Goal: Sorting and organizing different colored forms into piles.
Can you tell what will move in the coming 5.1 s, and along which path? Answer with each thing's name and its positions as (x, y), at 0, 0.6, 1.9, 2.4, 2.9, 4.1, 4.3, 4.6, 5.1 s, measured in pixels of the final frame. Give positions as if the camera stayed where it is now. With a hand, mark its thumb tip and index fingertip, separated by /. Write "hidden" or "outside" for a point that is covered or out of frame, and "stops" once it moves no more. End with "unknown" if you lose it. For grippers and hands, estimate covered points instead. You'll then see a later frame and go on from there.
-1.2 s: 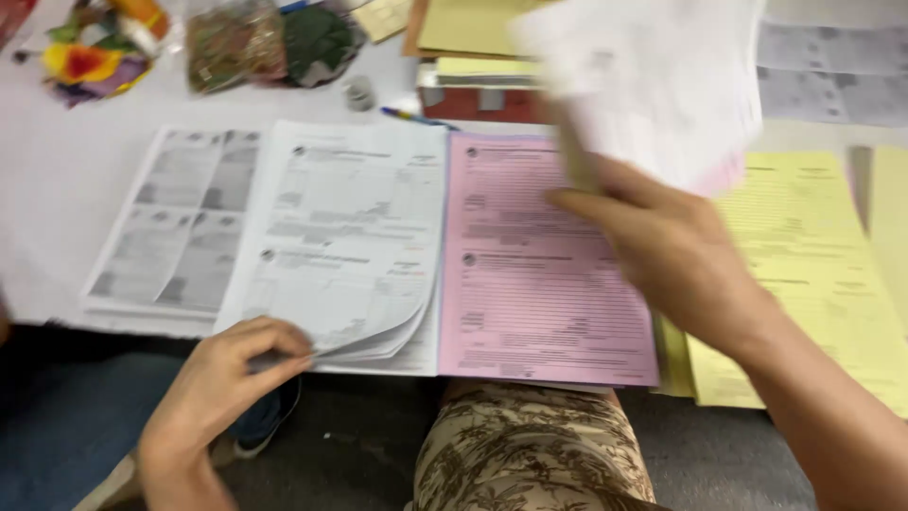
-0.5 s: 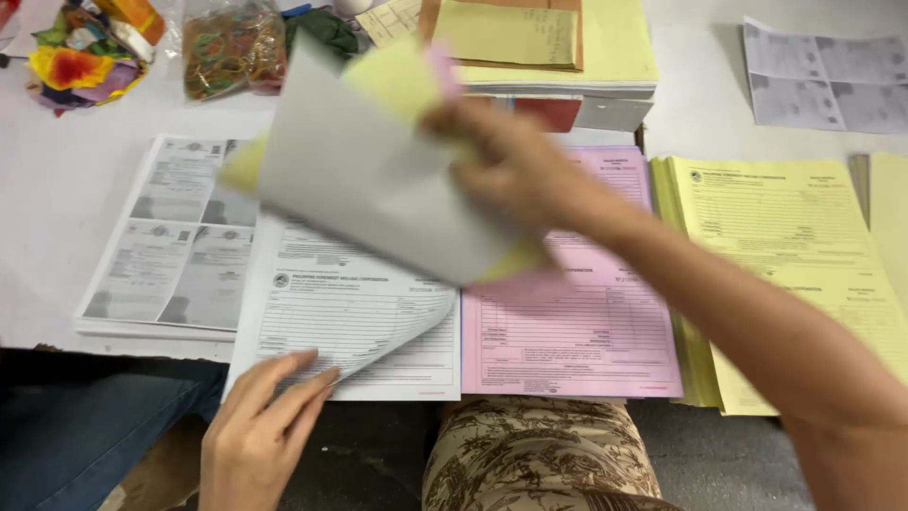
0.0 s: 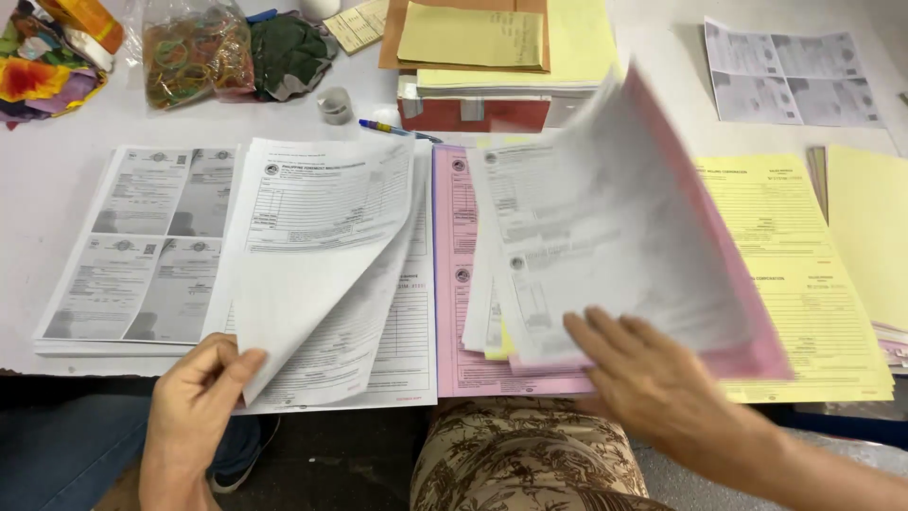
bundle of white, pink and yellow forms: (624, 241) (655, 220) outside (568, 234) hidden (756, 225) (754, 221) (764, 227) (755, 227)
white printed form: (319, 255) (329, 220) (552, 274) hidden hidden (733, 192) (733, 190) (742, 196) (733, 195)
white printed form: hidden hidden (342, 286) (342, 286) (342, 286) (248, 223) (458, 284) (484, 275) (444, 260)
pink printed form: (457, 277) (457, 277) (648, 305) hidden hidden hidden hidden hidden hidden
pink printed form: hidden hidden hidden (598, 272) (598, 272) (598, 272) (598, 272) (598, 272) (620, 303)
yellow printed form: (792, 270) (792, 270) outside hidden hidden hidden hidden hidden hidden
yellow printed form: hidden hidden (851, 300) (851, 300) hidden (727, 314) (728, 311) (735, 314) (725, 313)
left hand: (253, 362)/(241, 384) (366, 324)/(390, 304) (577, 374)/(605, 352) (424, 440)/(428, 373) (274, 409)/(273, 374) (206, 330)/(193, 300) (474, 367)/(490, 352) (515, 398)/(525, 383) (483, 352)/(467, 370)
right hand: (592, 380)/(602, 357) (712, 276)/(727, 233) (905, 293)/outside (640, 300)/(625, 281) unknown

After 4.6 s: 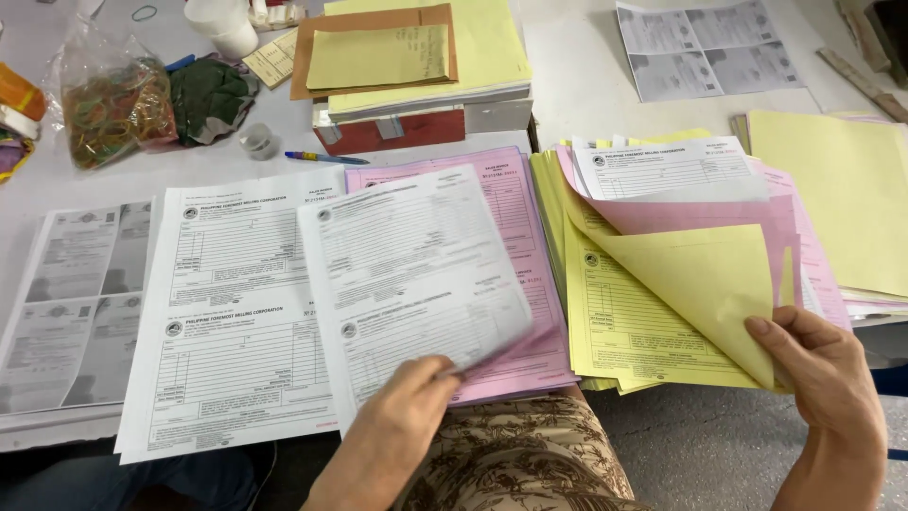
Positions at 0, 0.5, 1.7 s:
bundle of white, pink and yellow forms: (695, 202) (688, 202) (535, 231)
white printed form: (411, 284) (372, 274) hidden
pink printed form: (518, 248) (481, 297) hidden
left hand: (453, 402)/(461, 386) (422, 360)/(409, 380) (511, 374)/(517, 327)
right hand: (760, 322)/(754, 322) (751, 324)/(744, 326) (595, 272)/(592, 250)

